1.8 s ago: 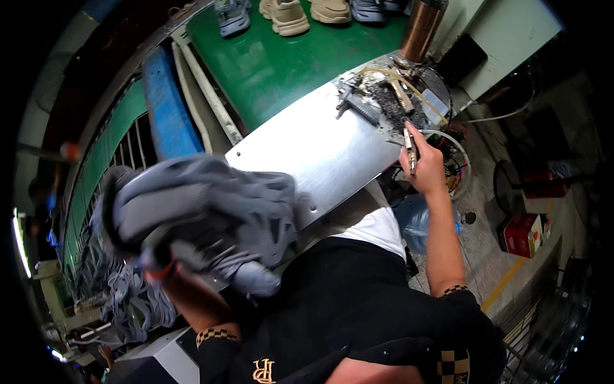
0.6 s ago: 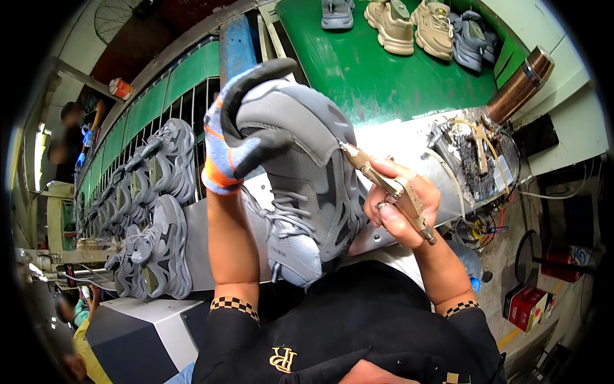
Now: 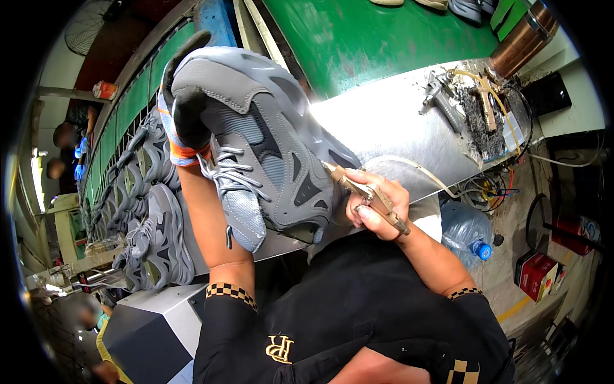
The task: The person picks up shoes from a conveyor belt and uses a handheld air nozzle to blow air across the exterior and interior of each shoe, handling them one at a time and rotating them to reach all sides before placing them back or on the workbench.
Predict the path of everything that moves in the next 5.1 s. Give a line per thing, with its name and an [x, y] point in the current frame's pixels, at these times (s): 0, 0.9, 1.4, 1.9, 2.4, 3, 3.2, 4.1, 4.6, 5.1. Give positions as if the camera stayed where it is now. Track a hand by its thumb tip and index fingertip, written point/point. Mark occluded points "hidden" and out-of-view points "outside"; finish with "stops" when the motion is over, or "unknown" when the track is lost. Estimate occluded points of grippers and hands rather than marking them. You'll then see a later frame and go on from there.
grey sneaker: [264, 149] [249, 176] [257, 203] [260, 194] [264, 190] [269, 184] [275, 185] [269, 183] [240, 56] outside
beige metal air gun: [369, 197] [333, 184] [325, 200] [326, 202] [343, 212] [393, 221] [405, 214] [423, 157] [426, 156] [442, 159]
left hand: [189, 84]/[195, 53] [180, 199]/[190, 183] [240, 264]/[254, 252] [262, 255]/[289, 248] [267, 240]/[306, 234] [303, 211]/[354, 219] [315, 194]/[370, 207] [249, 262]/[228, 221] [190, 85]/[194, 75] [251, 22]/outside
right hand: [362, 209]/[346, 173] [328, 194]/[314, 162] [318, 206]/[304, 174] [315, 210]/[301, 180] [334, 221]/[317, 191] [382, 236]/[363, 205] [388, 225]/[373, 195] [407, 164]/[403, 130] [414, 162]/[415, 124] [438, 173]/[443, 130]

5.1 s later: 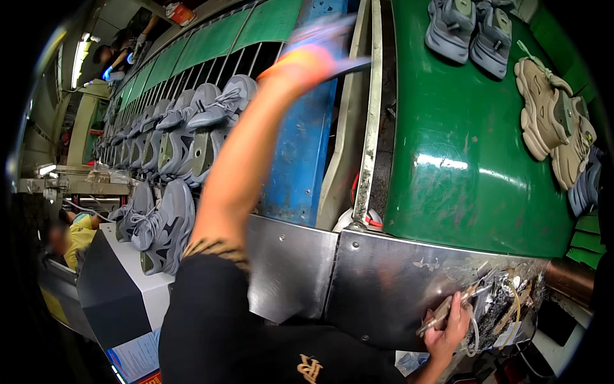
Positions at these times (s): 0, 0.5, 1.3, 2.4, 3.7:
grey sneaker: [206, 149] [234, 121] [344, 38] [387, 59] [387, 59]
beige sneaker: [573, 149] [573, 149] [573, 150] [305, 309] [336, 346]
left hand: [360, 65]/[351, 19] [177, 116]/[177, 106] outside [271, 368]/[264, 281] outside/[351, 322]
right hand: [436, 316]/[462, 294] [443, 327]/[467, 309] [574, 162]/[569, 165] [477, 352]/[490, 348] outside

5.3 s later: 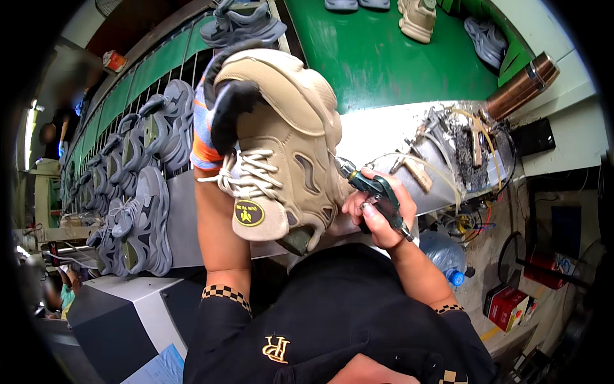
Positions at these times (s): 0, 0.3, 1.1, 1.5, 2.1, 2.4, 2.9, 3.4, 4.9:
beige sneaker: [283, 149] [268, 153] [235, 191] [253, 218] [264, 200] [264, 197] [270, 185] [445, 15] [445, 15]
dark green air gun: [376, 195] [366, 217] [348, 205] [325, 208] [335, 209] [349, 233] [383, 246] [384, 197] hidden
grey sneaker: [176, 125] [176, 125] [176, 125] [176, 125] [176, 125] [176, 125] [176, 125] [176, 125] [200, 110]
left hand: [246, 80]/[252, 50] [234, 84]/[247, 58] [167, 179]/[189, 159] [201, 265]/[212, 254] [250, 257]/[280, 250] [261, 246]/[298, 240] [305, 206]/[363, 223] [314, 244]/[313, 203] [177, 99]/[173, 97]
right hand: [364, 208]/[364, 170] [357, 225]/[353, 197] [337, 213]/[329, 187] [316, 214]/[314, 189] [324, 218]/[317, 196] [340, 240]/[330, 222] [368, 251]/[366, 224] [372, 207]/[370, 180] [561, 179]/[568, 178]

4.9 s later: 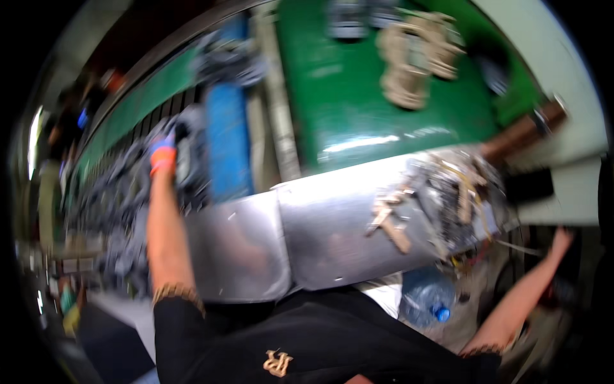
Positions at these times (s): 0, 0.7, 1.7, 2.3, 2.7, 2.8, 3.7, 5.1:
beige metal air gun: [388, 221] [385, 210] [386, 235] stops
grey sneaker: [187, 154] [255, 275] [187, 248] stops
beige sneaker: [404, 65] [404, 65] [410, 69] [258, 287] [257, 279] [257, 281] [240, 265] [251, 272]
left hand: [164, 143]/[160, 139] [285, 339]/[301, 303] [168, 295]/[152, 282] [237, 277]/[194, 234] [247, 294]/[208, 244] [250, 298]/[207, 245] [235, 297]/[199, 265] [249, 302]/[206, 260]
right hand: [559, 209]/[567, 207] [392, 221]/[394, 194] [403, 53]/[427, 54] [297, 248]/[278, 223] [294, 268]/[289, 231] [288, 266]/[282, 226] [421, 269]/[428, 257] [538, 302]/[540, 284]

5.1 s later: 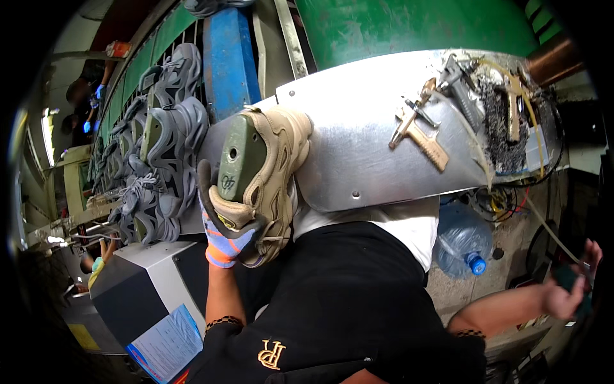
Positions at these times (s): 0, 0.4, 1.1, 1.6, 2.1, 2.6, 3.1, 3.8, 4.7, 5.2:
beige metal air gun: [418, 130] [418, 130] [418, 130] [418, 130] [418, 130] [418, 130] [418, 130] [418, 130] [437, 141] [446, 147]
dark green air gun: [573, 283] [345, 148] [531, 300] hidden hidden hidden hidden hidden hidden hidden
beige sneaker: [261, 182] [259, 182] [266, 161] [277, 136] [294, 171] [294, 171] [294, 171] [295, 169] outside outside
grey sneaker: [178, 77] [178, 77] hidden hidden [176, 78] [155, 65] [105, 214] hidden hidden hidden
left hand: [257, 220]/[210, 171] [254, 219]/[210, 177] [266, 187]/[237, 159] [251, 170]/[230, 147] [168, 80]/[131, 70] [126, 80]/[118, 87] [113, 198]/[110, 193] [134, 207]/[114, 204] unknown
right hand: [593, 274]/[597, 249] [330, 158]/[322, 130] [519, 282]/[545, 239] unknown

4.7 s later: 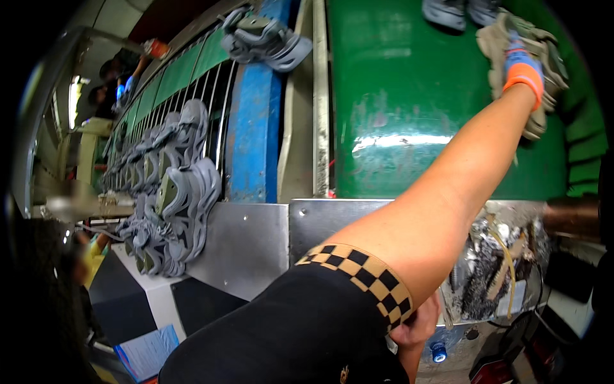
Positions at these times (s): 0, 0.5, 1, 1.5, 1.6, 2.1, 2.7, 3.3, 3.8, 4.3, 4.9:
beige metal air gun: [416, 263] [420, 263] [418, 268] [416, 268] [412, 271] [383, 288] [368, 263] [368, 298] [385, 304] outside [321, 336]
grey sneaker: [189, 206] [192, 197] [187, 216] [175, 228] [173, 262] stops
beige sneaker: [507, 67] [515, 81] stops
grey sneaker: [187, 134] [187, 134] [187, 134] [187, 134] [187, 134] [169, 167] [148, 169] [231, 292] [247, 307] [259, 283] [254, 249]
left hand: [536, 61]/[513, 30] [185, 245]/[159, 216] [204, 239]/[164, 212] [171, 217]/[144, 201] [166, 179]/[143, 160] [169, 105]/[169, 96] [78, 174]/[56, 166] [178, 307]/[123, 250] [214, 345]/[143, 286] [213, 328]/[169, 226] [195, 254]/[173, 158]
right hand: [404, 305]/[416, 288] [421, 277]/[441, 259] [415, 278]/[434, 258] [415, 279]/[435, 260] [411, 282]/[432, 263] [373, 308]/[391, 295] [363, 276]/[364, 260] [503, 333]/[516, 328] [381, 306]/[396, 277] outside/[235, 368] [327, 329]/[337, 298]

